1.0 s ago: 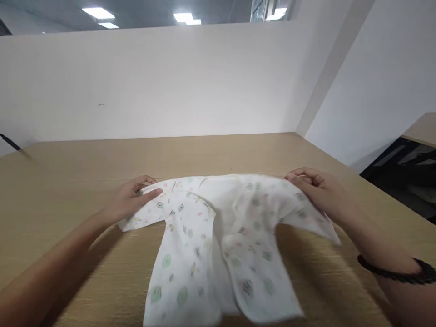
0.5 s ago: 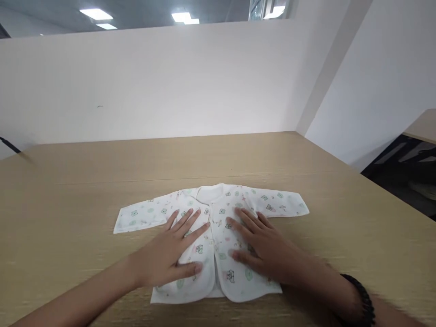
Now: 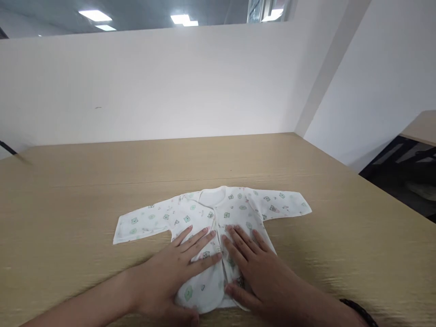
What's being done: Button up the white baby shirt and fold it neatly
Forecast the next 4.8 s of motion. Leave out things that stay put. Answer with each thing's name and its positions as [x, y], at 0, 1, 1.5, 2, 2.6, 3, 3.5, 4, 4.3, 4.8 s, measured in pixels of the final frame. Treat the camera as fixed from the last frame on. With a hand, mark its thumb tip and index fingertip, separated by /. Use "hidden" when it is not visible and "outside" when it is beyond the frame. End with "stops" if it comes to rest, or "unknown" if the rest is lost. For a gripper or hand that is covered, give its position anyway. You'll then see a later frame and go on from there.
left hand: outside/[223, 256] [210, 213]/[214, 216] [210, 213]/[216, 212] [211, 210]/[216, 213] [210, 209]/[211, 212] [212, 210]/[214, 214] [211, 206]/[208, 203] [214, 208]/[211, 206] [219, 208]/[214, 207] [217, 208]/[211, 205]
right hand: [225, 294]/[221, 243] [224, 215]/[224, 217] [225, 207]/[226, 214] [225, 209]/[223, 211] [224, 207]/[224, 211] [221, 210]/[220, 214] [220, 209]/[216, 210] [219, 210]/[217, 219] [219, 211]/[218, 213] [220, 212]/[218, 214]

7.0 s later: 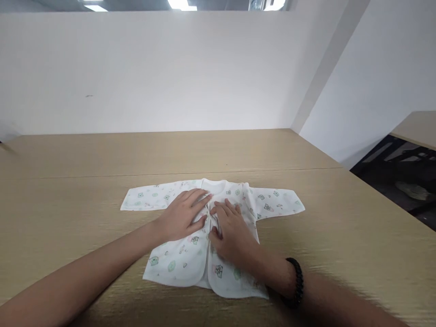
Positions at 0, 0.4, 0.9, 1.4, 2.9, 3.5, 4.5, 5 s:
left hand: [207, 218]/[215, 202] [207, 219]/[215, 200] [207, 216]/[213, 198] [215, 230]/[212, 228] [212, 212]/[207, 220] [212, 214]/[208, 221] [208, 213]/[210, 215] [210, 212]/[208, 212]
right hand: [218, 228]/[211, 217] [217, 226]/[218, 225] [222, 219]/[226, 227] [221, 214]/[216, 216] [217, 215]/[215, 217] [218, 217]/[215, 220] [219, 213]/[220, 219] [224, 234]/[224, 236]

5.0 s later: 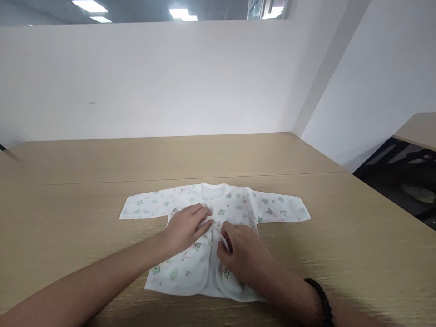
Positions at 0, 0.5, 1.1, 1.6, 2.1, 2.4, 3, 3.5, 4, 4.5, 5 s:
left hand: [211, 220]/[209, 219] [208, 251]/[210, 247] [209, 243]/[207, 246] [209, 237]/[202, 251] [206, 244]/[202, 251] [207, 241]/[202, 250] [209, 241]/[206, 250] [208, 240]/[206, 250] [210, 241]/[205, 252] [207, 241]/[206, 249] [208, 240]/[206, 248]
right hand: [226, 243]/[226, 245] [227, 237]/[227, 244] [228, 245]/[231, 248] [220, 247]/[218, 246] [219, 246]/[212, 245] [215, 241]/[210, 248] [217, 242]/[212, 245] [215, 241]/[211, 243] [217, 243]/[215, 248] [218, 243]/[215, 246] [219, 240]/[218, 244]

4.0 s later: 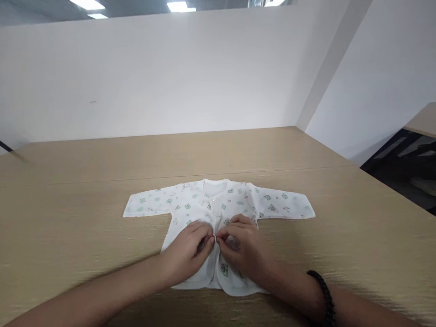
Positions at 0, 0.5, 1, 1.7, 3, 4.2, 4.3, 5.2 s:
white patterned baby shirt: [215, 231] [216, 232] [217, 230] [215, 231] [215, 230] [217, 242] [218, 240] [208, 171]
left hand: [214, 238]/[209, 249] [211, 238]/[210, 245] [211, 236]/[210, 245] [211, 237]/[209, 241] [210, 237]/[213, 240] [183, 200]/[176, 199] [180, 198]/[172, 196] [121, 170]/[131, 178]
right hand: [220, 239]/[219, 245] [221, 239]/[219, 243] [223, 237]/[222, 241] [222, 236]/[220, 239] [221, 243]/[214, 246] [257, 189]/[257, 193] [263, 182]/[260, 186] [292, 183]/[293, 195]

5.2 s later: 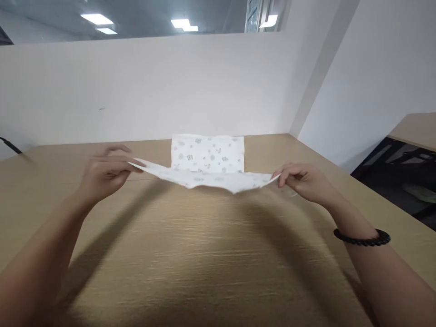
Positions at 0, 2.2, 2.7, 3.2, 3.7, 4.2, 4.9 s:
white patterned baby shirt: [208, 169] [209, 216] [205, 216] [204, 216] [208, 215] stops
left hand: [134, 167]/[141, 174] [138, 201]/[136, 196] [127, 209]/[134, 204] [121, 208]/[123, 200] [210, 235]/[212, 199] [215, 244]/[216, 210] [181, 279]/[199, 224]
right hand: [279, 180]/[280, 191] [276, 191]/[264, 182] [221, 237]/[212, 213] [218, 236]/[219, 205] [229, 215]/[223, 210] [224, 223]/[223, 224] [232, 270]/[217, 219]

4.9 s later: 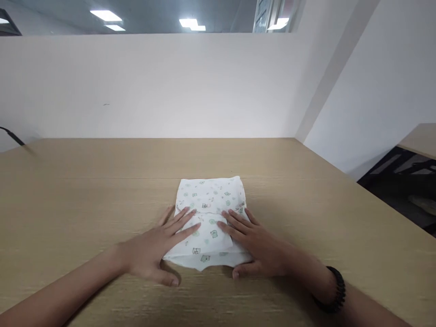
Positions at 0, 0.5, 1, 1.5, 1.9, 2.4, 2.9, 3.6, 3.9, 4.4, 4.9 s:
left hand: [180, 288]/[202, 229] [183, 238]/[190, 237] [178, 249]/[195, 230] [179, 244]/[196, 229] [179, 249]/[198, 229] [179, 219]/[186, 225] [184, 224]/[189, 201] [186, 216]/[190, 203] [185, 210]/[191, 204] [185, 205]/[190, 203] [205, 270]/[214, 228]
right hand: [236, 283]/[220, 225] [238, 275]/[218, 234] [238, 235]/[224, 228] [258, 238]/[231, 223] [247, 247]/[229, 230] [249, 210]/[238, 212] [244, 217]/[239, 204] [245, 217]/[239, 199] [245, 211]/[240, 199] [243, 212]/[241, 201] [229, 227]/[225, 205]

